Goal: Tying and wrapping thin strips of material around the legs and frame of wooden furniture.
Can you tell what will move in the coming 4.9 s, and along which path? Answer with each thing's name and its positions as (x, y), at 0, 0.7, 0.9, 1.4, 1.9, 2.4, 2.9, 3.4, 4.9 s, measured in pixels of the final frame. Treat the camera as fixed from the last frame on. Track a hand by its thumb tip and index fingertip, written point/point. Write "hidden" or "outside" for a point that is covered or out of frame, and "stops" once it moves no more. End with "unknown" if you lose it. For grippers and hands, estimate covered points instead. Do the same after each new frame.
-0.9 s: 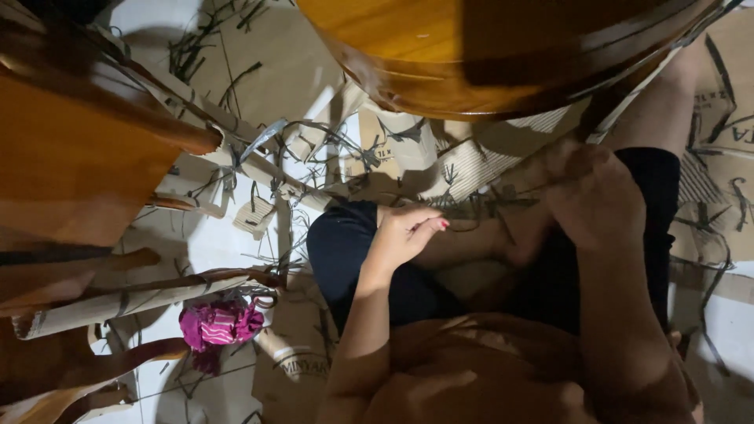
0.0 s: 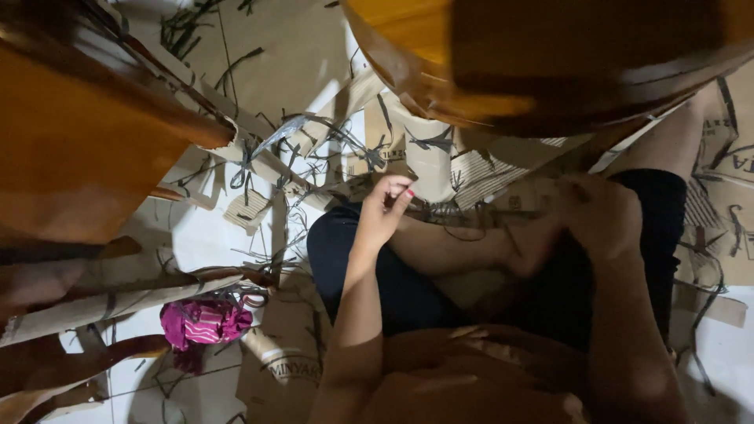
thin black tying strip: (471, 210) (442, 198) (441, 196) (446, 193) (450, 186) (446, 196) (441, 196) (438, 191) (443, 186)
left hand: (413, 194)/(410, 184) (384, 159)/(389, 153) (398, 133)/(401, 133) (363, 141)/(372, 138) (416, 178)/(415, 174) (442, 189)/(450, 189) (441, 194)/(442, 195) (433, 186)/(439, 180) (437, 186)/(440, 181)
right hand: (563, 188)/(563, 178) (487, 138)/(496, 139) (475, 131)/(483, 131) (468, 134)/(473, 148) (465, 176)/(468, 182) (448, 203)/(445, 208) (444, 196)/(444, 188) (448, 195)/(443, 196) (444, 203)/(445, 206)

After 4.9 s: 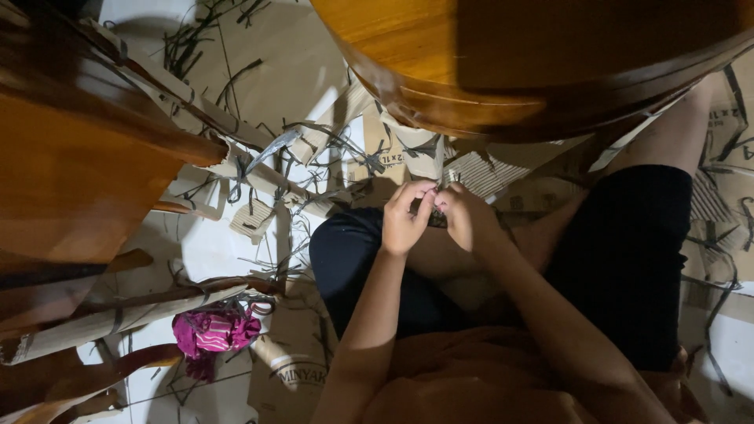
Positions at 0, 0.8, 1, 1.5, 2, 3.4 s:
thin black tying strip: (438, 190) (433, 198) (428, 198) (425, 186) (424, 185) (415, 180)
left hand: (430, 191)/(433, 185) (430, 199)/(423, 192) (421, 195)/(415, 191) (391, 183)/(388, 189) (380, 184)/(380, 188) (381, 171)/(374, 190)
right hand: (441, 206)/(442, 209) (435, 205)/(435, 204) (434, 200)/(433, 202) (455, 190)/(449, 189) (442, 195)/(439, 201) (451, 182)/(448, 185)

